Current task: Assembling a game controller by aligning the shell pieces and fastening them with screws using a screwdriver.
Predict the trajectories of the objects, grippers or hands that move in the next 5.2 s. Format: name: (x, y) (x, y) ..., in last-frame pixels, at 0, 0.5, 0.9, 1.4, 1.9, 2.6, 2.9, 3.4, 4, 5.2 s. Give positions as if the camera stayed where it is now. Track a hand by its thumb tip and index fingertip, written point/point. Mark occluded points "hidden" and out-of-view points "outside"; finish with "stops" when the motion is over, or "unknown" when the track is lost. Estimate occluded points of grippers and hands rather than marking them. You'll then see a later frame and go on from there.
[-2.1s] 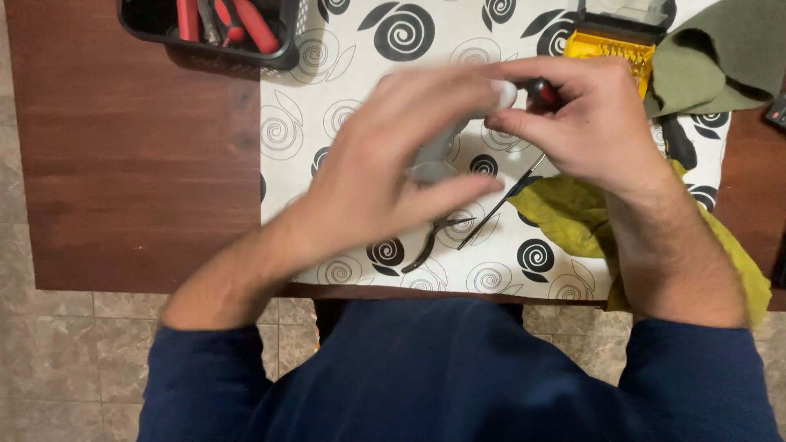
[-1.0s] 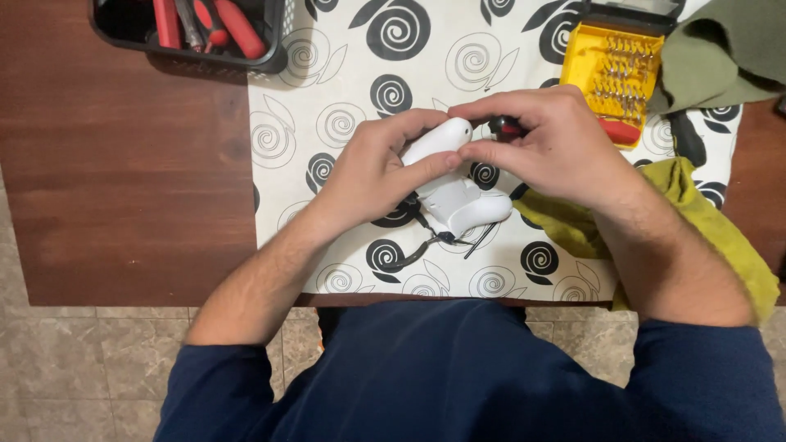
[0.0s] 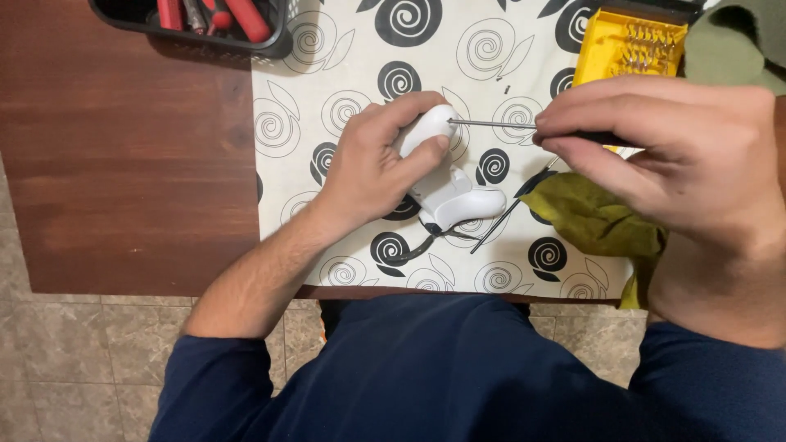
red and black screwdriver: (559, 130) (558, 131) (537, 129) (524, 135) (527, 120) (479, 115) (480, 123) (498, 113) (527, 118) (466, 122)
right hand: (542, 139)/(540, 131) (541, 139)/(540, 137) (559, 149)/(536, 123) (531, 144)/(540, 117) (531, 143)/(534, 76) (532, 128)/(499, 84) (490, 142)/(514, 135) (503, 125)/(488, 90) (563, 119)/(545, 92) (455, 132)/(472, 102)

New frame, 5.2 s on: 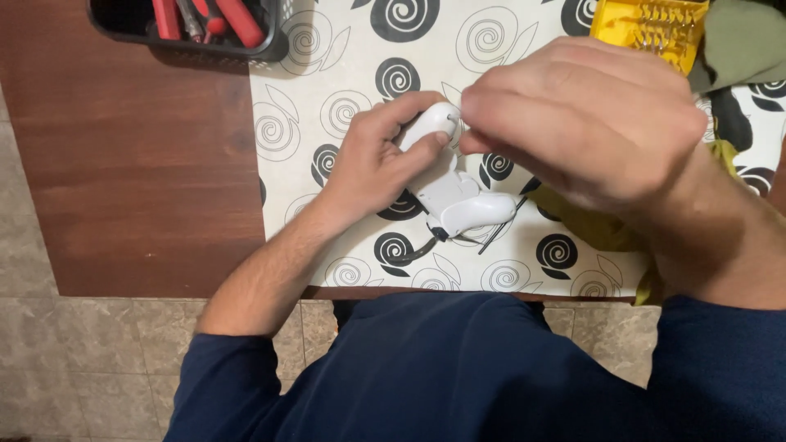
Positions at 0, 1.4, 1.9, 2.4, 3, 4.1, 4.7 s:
red and black screwdriver: (458, 119) (464, 117) (541, 99) (505, 114) (485, 124) stops
right hand: (447, 130)/(463, 98) (478, 142)/(465, 91) (527, 119)/(561, 58) (488, 131)/(513, 89) (490, 146)/(493, 115) (474, 154)/(492, 116) (462, 160)/(490, 129)

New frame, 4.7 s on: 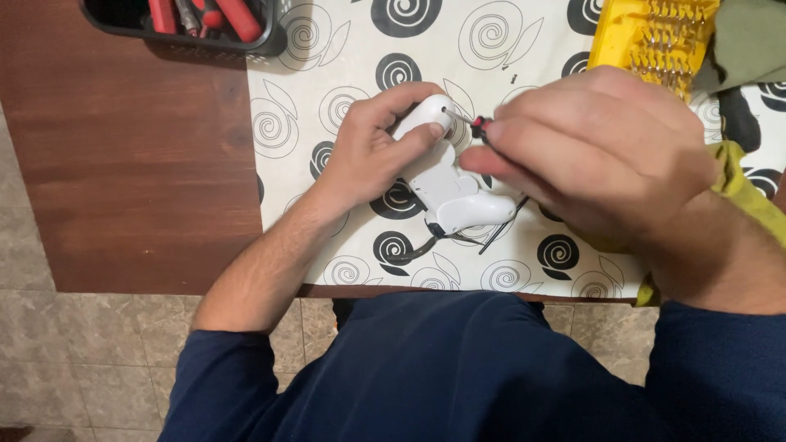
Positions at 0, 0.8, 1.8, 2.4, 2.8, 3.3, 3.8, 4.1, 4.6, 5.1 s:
white game controller: (440, 169) (440, 168) (441, 171) (417, 99) (401, 62) (430, 151) (428, 171) (425, 167) (428, 159) (432, 161)
red and black screwdriver: (480, 126) (477, 118) (474, 119) (527, 100) (503, 114) hidden hidden hidden hidden hidden
left hand: (441, 125)/(446, 103) (437, 126)/(444, 102) (443, 129)/(453, 104) (423, 115)/(419, 75) (455, 95)/(453, 82) (399, 135)/(401, 79) (409, 143)/(418, 94) (412, 137)/(412, 89) (420, 129)/(416, 83) (428, 130)/(429, 87)
right hand: (461, 159)/(490, 128) (468, 141)/(482, 114) (464, 152)/(471, 89) (495, 79)/(486, 80) (481, 74)/(454, 83) (458, 134)/(449, 101) (458, 151)/(458, 146) (462, 130)/(459, 128) (424, 119)/(456, 116) (425, 116)/(435, 100)

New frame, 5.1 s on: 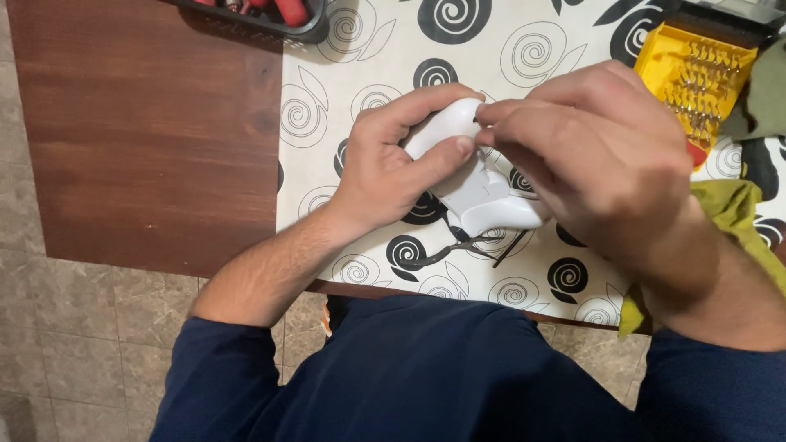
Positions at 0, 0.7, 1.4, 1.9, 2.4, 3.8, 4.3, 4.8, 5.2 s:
white game controller: (467, 172) (465, 174) (469, 182) (471, 182) (473, 194) (470, 190) stops
red and black screwdriver: hidden (517, 112) (618, 61) (585, 74) (556, 102) (538, 99) (539, 92) (532, 94) (546, 88)
left hand: (468, 140)/(475, 99) (467, 132)/(469, 91) (473, 135)/(480, 106) (476, 132)/(484, 109) (485, 148)/(492, 124) (482, 138)/(491, 121) (478, 142)/(488, 122) (475, 125)/(487, 116) (476, 132)/(489, 115)
right hand: (474, 127)/(488, 113) (514, 134)/(515, 111) (639, 46)/(624, 28) (585, 70)/(635, 24) (545, 113)/(588, 54) (517, 113)/(549, 80) (514, 99)/(556, 66) (551, 101)/(548, 55) (537, 97)/(557, 46)

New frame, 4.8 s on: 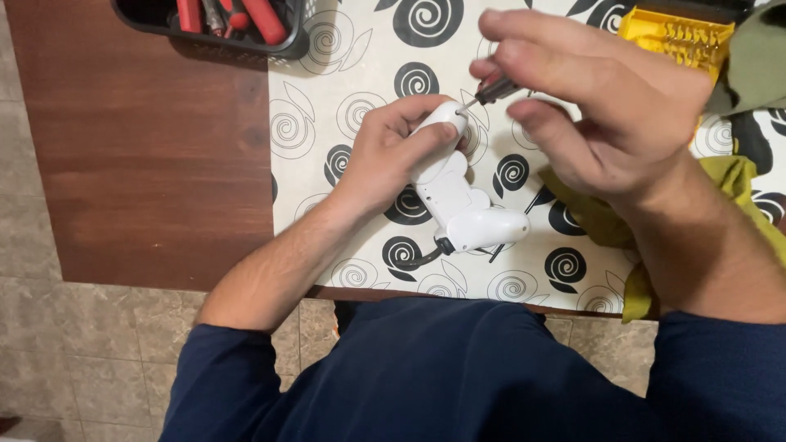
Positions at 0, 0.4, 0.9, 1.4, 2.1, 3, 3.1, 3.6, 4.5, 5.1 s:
red and black screwdriver: (494, 92) (507, 86) (504, 93) (565, 64) (545, 112) (494, 111) (473, 135) (493, 102) (515, 69) (503, 91)
left hand: (454, 126)/(467, 117) (457, 133)/(469, 116) (456, 127)/(469, 124) (457, 141)/(468, 117) (455, 142)/(461, 108) (456, 135)/(463, 109) (464, 141)/(469, 111) (461, 135)/(467, 107) (457, 132)/(465, 108) (452, 124)/(459, 103)
right hand: (513, 98)/(504, 55) (499, 95)/(513, 45) (487, 126)/(504, 62) (567, 26)/outside (569, 132)/(577, 88) (476, 124)/(474, 90) (457, 140)/(456, 114) (500, 96)/(481, 70) (480, 86)/(515, 43) (480, 99)/(486, 75)

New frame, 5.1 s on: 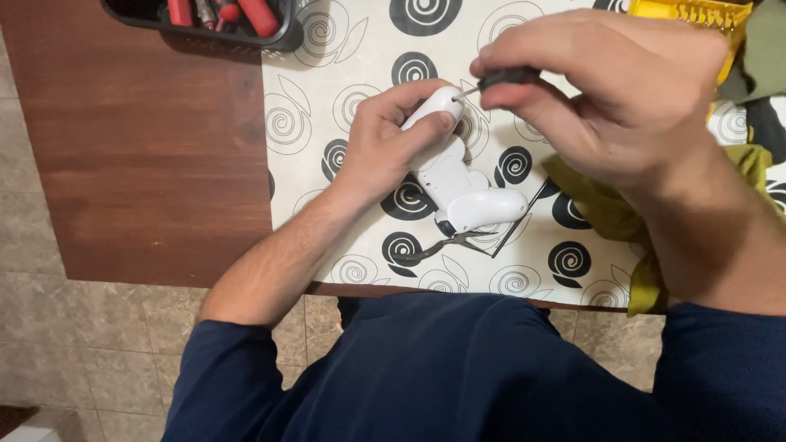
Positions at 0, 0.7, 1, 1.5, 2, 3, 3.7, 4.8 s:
white game controller: (452, 165) (454, 149) (449, 143) (450, 142) (454, 134) (435, 137) (463, 161) (457, 164)
red and black screwdriver: (501, 80) (612, 47) (602, 46) (605, 45) (585, 17) (510, 119) (510, 102) (517, 132)
left hand: (451, 115)/(458, 92) (444, 116)/(446, 80) (439, 113)/(441, 75) (443, 115)/(443, 73) (462, 163)/(459, 121) (458, 157)/(433, 114) (463, 145)/(466, 105) (455, 134)/(453, 113)
right hand: (477, 89)/(483, 63) (632, 29)/(633, 52) (567, 31)/(622, 23) (547, 39)/(604, 15) (547, 26)/(547, 5) (452, 155)/(450, 111) (455, 125)/(457, 102) (530, 179)/(539, 125)

